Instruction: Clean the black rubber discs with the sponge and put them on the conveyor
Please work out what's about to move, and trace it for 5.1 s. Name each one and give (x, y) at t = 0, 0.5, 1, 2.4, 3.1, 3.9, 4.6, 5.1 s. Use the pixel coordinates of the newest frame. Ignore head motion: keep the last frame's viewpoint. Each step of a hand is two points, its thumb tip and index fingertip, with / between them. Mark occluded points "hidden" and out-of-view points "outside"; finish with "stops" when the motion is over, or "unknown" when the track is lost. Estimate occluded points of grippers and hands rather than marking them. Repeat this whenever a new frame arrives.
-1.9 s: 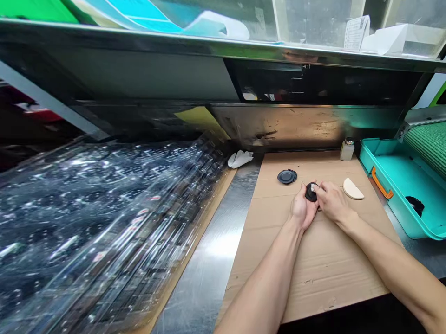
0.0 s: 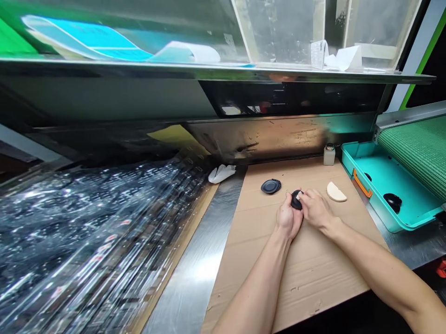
black rubber disc: (297, 199) (293, 200) (296, 197) (293, 194) (301, 198) (287, 204) (261, 236) (261, 236)
cream half-round sponge: (336, 192) (336, 192) (293, 202) (330, 186) (329, 187) (329, 187) (336, 186) hidden
small white cloth: (299, 197) (339, 216) stops
left hand: (289, 194)/(300, 188) (282, 193)/(294, 190) (285, 192)/(296, 188) (280, 189)/(295, 187) (313, 202)/(291, 178) (296, 198)/(288, 193) (293, 224)/(287, 206) outside/(444, 141)
right hand: (300, 203)/(295, 201) (319, 199)/(324, 202) (294, 209)/(292, 199) (328, 189)/(329, 184) stops

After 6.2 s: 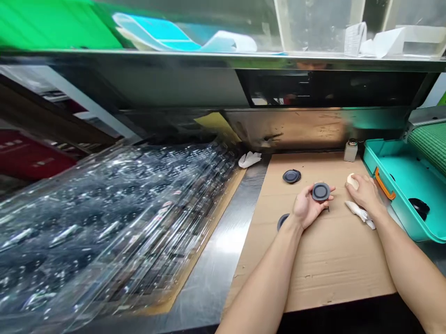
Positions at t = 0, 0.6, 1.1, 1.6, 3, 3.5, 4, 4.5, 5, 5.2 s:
black rubber disc: (321, 192) (309, 190) (314, 190) (311, 189) (318, 190) (313, 189) (314, 188) (317, 192) stops
small white cloth: (360, 213) (360, 213) (360, 213) hidden (354, 139) (316, 186) (314, 195) (323, 187) stops
left hand: (316, 183)/(323, 182) (304, 181)/(318, 183) (307, 179)/(323, 180) (305, 181)/(320, 180) (312, 179)/(325, 181) (308, 180)/(319, 182) (310, 182)/(323, 184) stops

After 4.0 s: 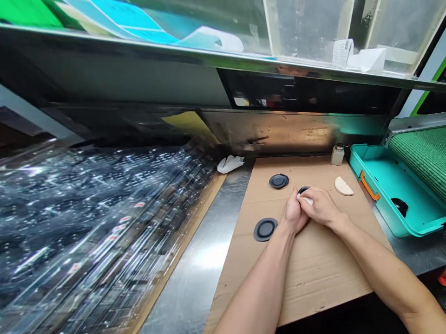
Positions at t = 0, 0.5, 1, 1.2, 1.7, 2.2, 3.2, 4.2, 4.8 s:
small white cloth: (305, 199) (312, 191) (310, 194) (312, 194) (310, 193) (315, 194) (312, 207) (320, 192) (313, 197)
right hand: (305, 198)/(301, 199) (309, 192)/(307, 193) (306, 194)/(304, 197) (307, 196)/(305, 199) (310, 197)/(308, 202) (313, 197)/(312, 202) (313, 207)/(310, 211) (318, 190)/(317, 194) (311, 196)/(308, 197)

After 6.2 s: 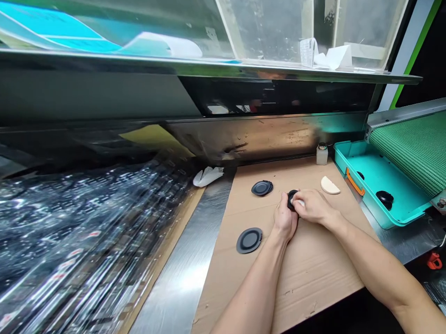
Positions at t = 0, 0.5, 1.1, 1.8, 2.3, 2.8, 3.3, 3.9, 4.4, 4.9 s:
cream half-round sponge: (330, 186) (330, 186) (330, 186) (295, 193) (293, 187) (297, 189) (293, 196) (300, 194) (296, 192) (298, 189)
small white cloth: (298, 203) (304, 203) (306, 208) (321, 210) (332, 211) stops
left hand: (286, 191)/(299, 192) (286, 192)/(299, 193) (282, 192)/(296, 191) (281, 193)/(291, 186) (281, 193)/(292, 186) (279, 194)/(291, 188) (285, 193)/(296, 189) (282, 195)/(291, 191) (285, 195)/(297, 190) (283, 195)/(294, 187)
right hand: (299, 203)/(297, 206) (303, 204)/(303, 207) (308, 208)/(305, 211) (295, 202)/(293, 191) (289, 206)/(285, 202) (298, 201)/(294, 192) (293, 203)/(291, 195) (297, 198)/(297, 191) (296, 195)/(298, 188) (296, 193)/(300, 185)

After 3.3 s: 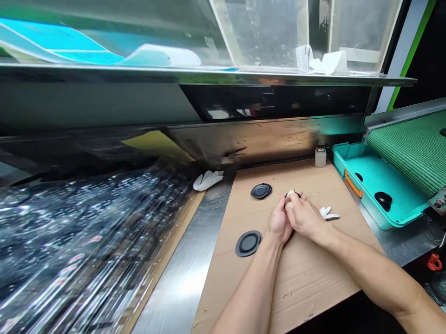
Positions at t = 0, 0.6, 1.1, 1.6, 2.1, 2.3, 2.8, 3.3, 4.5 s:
black rubber disc: (293, 197) (290, 199) (291, 201) (291, 196) (293, 199) (290, 197) (286, 198) (285, 199) (298, 209)
cream half-round sponge: (291, 196) (298, 193) (294, 192) (296, 188) (317, 184) stops
small white cloth: (328, 213) (328, 213) (328, 213) (328, 213) (328, 213) (328, 213) (328, 213) hidden (300, 204)
left hand: (284, 193)/(295, 188) (281, 195)/(290, 190) (284, 195)/(296, 190) (282, 194)/(293, 186) (285, 195)/(296, 185) (278, 191)/(297, 190) (270, 190)/(294, 192) (274, 186)/(288, 188) (292, 196)/(303, 210)
right hand: (292, 202)/(289, 194) (296, 198)/(296, 190) (295, 195)/(297, 188) (295, 192)/(299, 185) (317, 183)/(320, 184) stops

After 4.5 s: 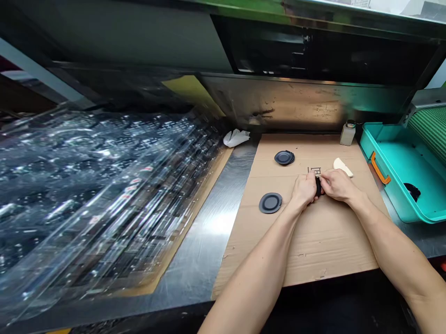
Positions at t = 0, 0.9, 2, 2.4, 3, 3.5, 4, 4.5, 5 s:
black rubber disc: (318, 186) (317, 185) (318, 187) (317, 187) (306, 180) (305, 181) (307, 170) (307, 175) (321, 176)
cream half-round sponge: (343, 167) (343, 167) (343, 167) (343, 167) (343, 167) (339, 166) (306, 175) (336, 165) (343, 166)
small white cloth: (323, 182) (327, 176) (325, 179) (325, 180) (338, 172) (346, 190) stops
left hand: (314, 172)/(322, 189) (314, 170)/(323, 182) (315, 172)/(321, 187) (315, 172)/(323, 188) (301, 171)/(315, 174) (300, 169)/(314, 173) (298, 163)/(312, 160) (297, 167)/(308, 164) (332, 181)/(314, 156)
right hand: (322, 180)/(323, 189) (325, 174)/(322, 175) (322, 179)/(320, 182) (322, 181)/(322, 186) (328, 168)/(324, 171) (325, 169)/(328, 175) (306, 182)/(303, 178) (329, 172)/(328, 170) (336, 170)/(337, 166)

